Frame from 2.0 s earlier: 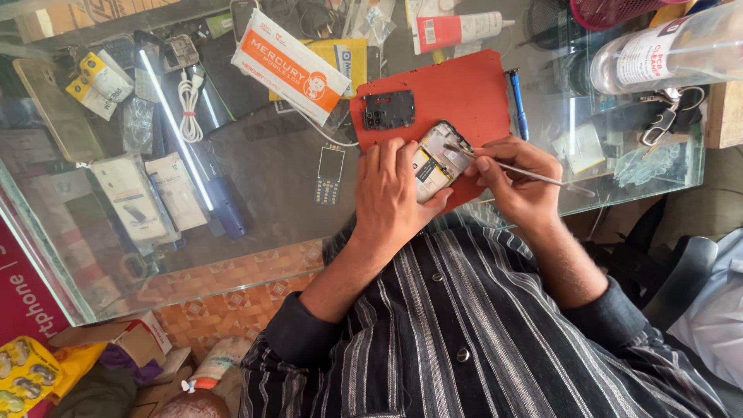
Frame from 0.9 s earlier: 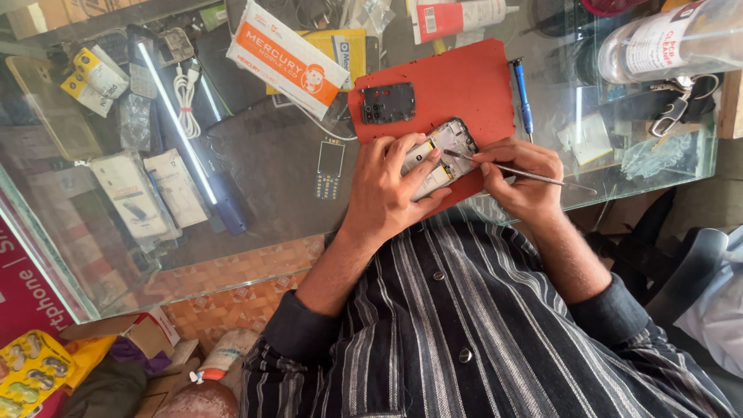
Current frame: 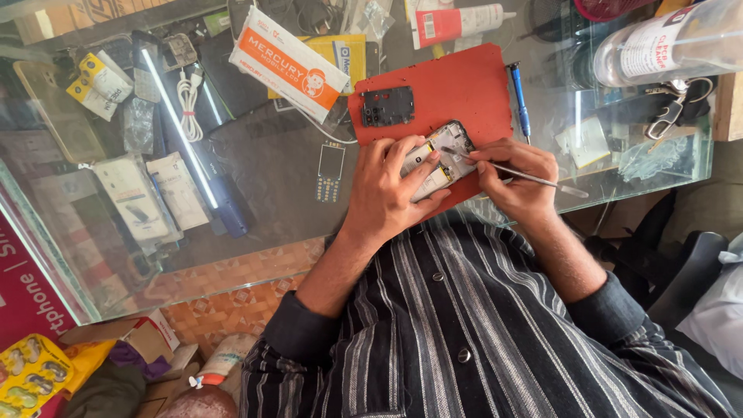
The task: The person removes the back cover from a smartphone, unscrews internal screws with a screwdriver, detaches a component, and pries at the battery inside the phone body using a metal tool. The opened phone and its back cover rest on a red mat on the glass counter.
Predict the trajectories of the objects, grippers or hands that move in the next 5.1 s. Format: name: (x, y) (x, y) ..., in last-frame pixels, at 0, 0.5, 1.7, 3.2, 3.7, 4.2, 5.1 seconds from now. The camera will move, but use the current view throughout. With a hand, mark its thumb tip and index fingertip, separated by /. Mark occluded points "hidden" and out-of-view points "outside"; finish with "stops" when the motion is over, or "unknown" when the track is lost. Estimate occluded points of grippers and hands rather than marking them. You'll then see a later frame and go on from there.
metal pry tool: (515, 173) (524, 179) (524, 177) (527, 158) (521, 158) (519, 157) (526, 166)

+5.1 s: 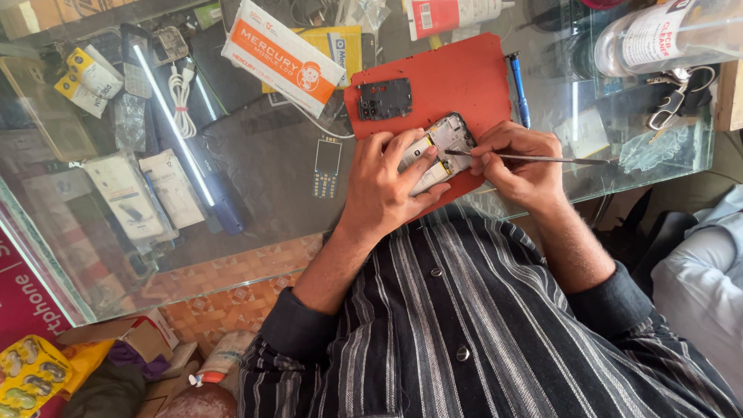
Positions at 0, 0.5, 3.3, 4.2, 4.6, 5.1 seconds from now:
metal pry tool: (526, 158) (524, 159) (565, 83) stops
left hand: (443, 190)/(431, 152) (442, 190)/(432, 151) (422, 152)/(422, 122) stops
right hand: (487, 152)/(479, 153) (485, 149)/(475, 151) outside (457, 147)/(457, 147) (458, 148)/(457, 147) (463, 148)/(463, 147)

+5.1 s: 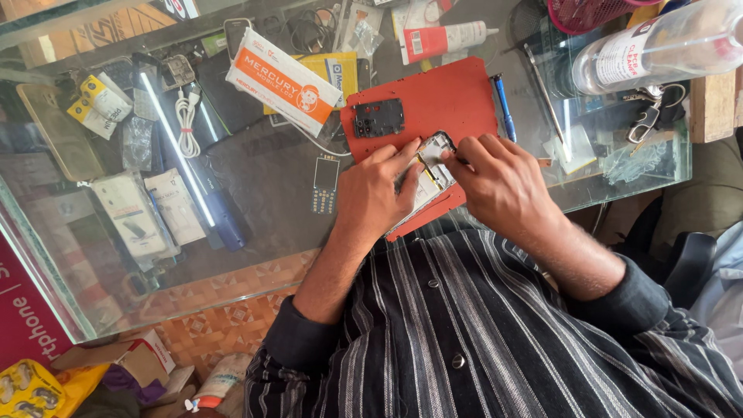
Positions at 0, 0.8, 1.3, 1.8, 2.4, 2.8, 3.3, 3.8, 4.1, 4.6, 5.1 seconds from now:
opened smartphone: (423, 179) (422, 179) (421, 179) (420, 179) (418, 175) (414, 168) (416, 144) (435, 138) (444, 140) (410, 160) (407, 155)
small blue-gray brush: (497, 159) (496, 167) (496, 157) (486, 149) (461, 142) (460, 140) (514, 100) (521, 107) (522, 110) (522, 158) (466, 155)
left hand: (418, 166)/(418, 139) (420, 165)/(418, 139) (418, 164)/(418, 139) (417, 164)/(417, 140) (414, 154)/(415, 133) (408, 150)/(409, 128) (418, 161)/(394, 159) (426, 162)/(425, 147) (438, 162)/(427, 157) (413, 164)/(383, 122) (430, 172)/(391, 121)
right hand: (454, 163)/(455, 162) (464, 180)/(445, 165) (460, 169)/(446, 156) (457, 174)/(442, 161) (459, 158)/(443, 148) (456, 145)/(447, 139) (521, 106)/(513, 90) (525, 111)/(520, 98) (524, 111)/(520, 97) (517, 139)/(520, 126) (445, 148)/(441, 139)

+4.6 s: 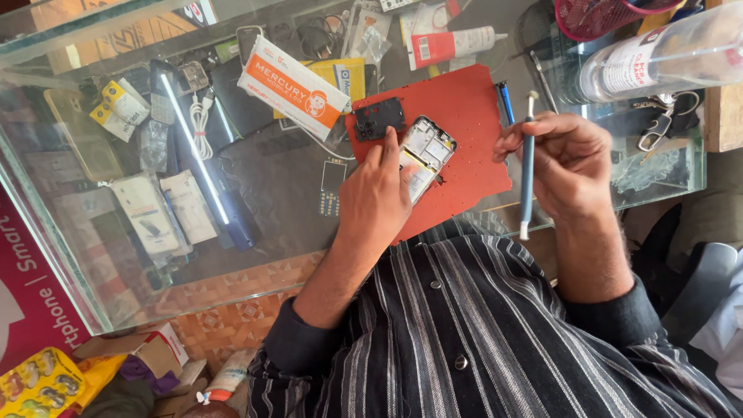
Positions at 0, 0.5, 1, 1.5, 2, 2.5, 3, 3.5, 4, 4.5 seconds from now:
opened smartphone: (416, 165) (413, 160) (414, 161) (416, 162) (417, 163) (418, 162) (418, 162) (417, 161) (420, 164) (464, 260)
small blue-gray brush: (527, 166) (472, 161) (463, 158) (479, 154) (478, 163) (477, 164) (478, 166) (470, 160) (553, 130) (616, 71)
left hand: (419, 169)/(389, 127) (435, 177)/(397, 127) (436, 181)/(400, 128) (436, 181)/(400, 129) (414, 168)/(400, 129) (410, 168)/(401, 129) (410, 168)/(399, 128) (410, 168)/(400, 128) (413, 164)/(405, 126) (430, 263)/(443, 209)
right hand: (522, 147)/(525, 133) (450, 154)/(447, 144) (444, 151)/(439, 134) (454, 152)/(448, 136) (457, 163)/(450, 148) (454, 161)/(450, 147) (456, 167)/(451, 155) (444, 156)/(439, 143) (534, 109)/(550, 107) (611, 71)/(622, 70)

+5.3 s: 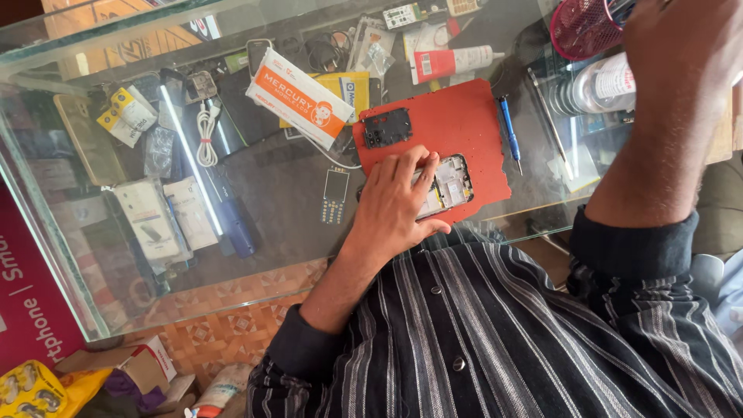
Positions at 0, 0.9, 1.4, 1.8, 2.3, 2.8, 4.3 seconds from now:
opened smartphone: (427, 190) (446, 177) (426, 161) (418, 159) (420, 160) (423, 162) (418, 166)
metal pry tool: (550, 122) (593, 139) (566, 136) stops
blue precision screwdriver: (511, 132) (544, 104) (562, 120) (562, 120) (540, 113) (543, 108) (516, 104)
black plastic phone cover piece: (387, 128) (387, 128) (387, 128) (387, 128) (387, 128) (387, 128) (374, 120)
red work mat: (434, 159) (434, 159) (423, 157) stops
left hand: (444, 224)/(432, 156) (460, 214)/(441, 152) (430, 193)/(413, 148) (420, 185)/(404, 145) (422, 188)/(406, 149) (427, 197)/(413, 159) (367, 135)/(373, 113)
right hand: outside (529, 129)/(535, 121) (481, 148)/(491, 134) (462, 159)/(472, 140) (539, 126)/(545, 114) (536, 113)/(542, 103) (516, 111)/(520, 102)

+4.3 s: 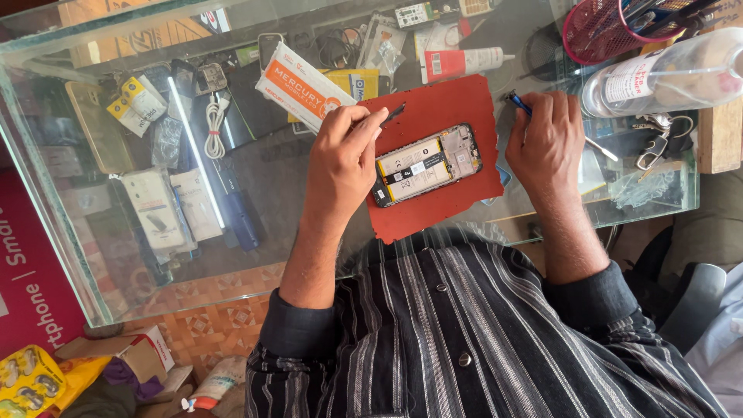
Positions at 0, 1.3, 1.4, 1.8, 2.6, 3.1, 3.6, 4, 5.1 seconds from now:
blue precision screwdriver: (525, 107) (533, 109) (535, 120) (489, 65) (452, 75) (460, 77) (430, 90) (437, 77) (433, 87)
black plastic phone cover piece: (385, 116) (392, 100) (412, 108) (455, 92) (422, 112) (440, 93) (413, 109) (421, 98) (419, 109)
left hand: (375, 132)/(382, 110) (377, 101)/(376, 83) (393, 102)/(394, 85) (374, 131)/(370, 125) (374, 139)/(367, 129) (367, 135)/(364, 126) (370, 127)/(370, 117) (367, 131)/(369, 120) (359, 77)/(354, 80)
right hand: (524, 114)/(529, 105) (522, 112)/(529, 100) (502, 114)/(509, 99) (459, 72)/(465, 67) (418, 104)/(449, 87) (442, 89)/(454, 76) (417, 100)/(415, 80) (424, 88)/(420, 68) (420, 98)/(421, 79)

